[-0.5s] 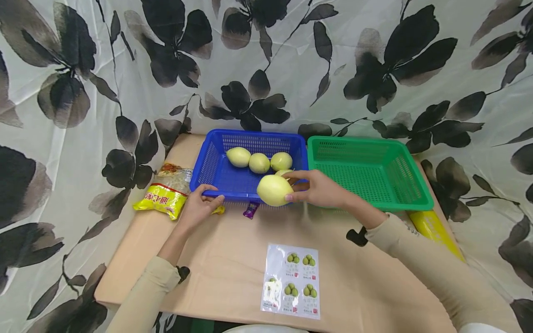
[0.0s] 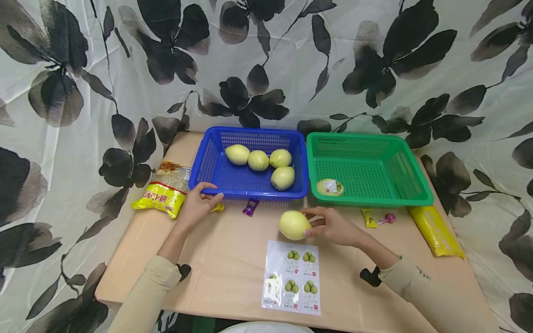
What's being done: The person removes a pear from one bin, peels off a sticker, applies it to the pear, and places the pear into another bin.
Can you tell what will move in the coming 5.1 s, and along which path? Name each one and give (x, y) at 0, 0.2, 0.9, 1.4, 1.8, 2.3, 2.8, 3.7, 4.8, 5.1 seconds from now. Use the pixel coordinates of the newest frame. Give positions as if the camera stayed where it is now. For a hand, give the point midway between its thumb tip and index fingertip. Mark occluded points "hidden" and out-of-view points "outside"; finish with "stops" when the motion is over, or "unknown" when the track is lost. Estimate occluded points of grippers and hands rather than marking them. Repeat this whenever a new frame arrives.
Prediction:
white sticker with pear picture: (292, 261) (292, 261) (292, 261) (292, 261) (292, 261) (292, 261) (292, 261) (294, 260) (299, 254) (302, 241)
left hand: (216, 192) (217, 193) (217, 193) (217, 193) (217, 192) (262, 224) (269, 250) (271, 250) (276, 255) (275, 256)
right hand: (301, 223) (303, 226) (306, 214) (303, 215) (304, 217) (310, 220) (297, 252) (295, 256) (302, 247) (307, 234)

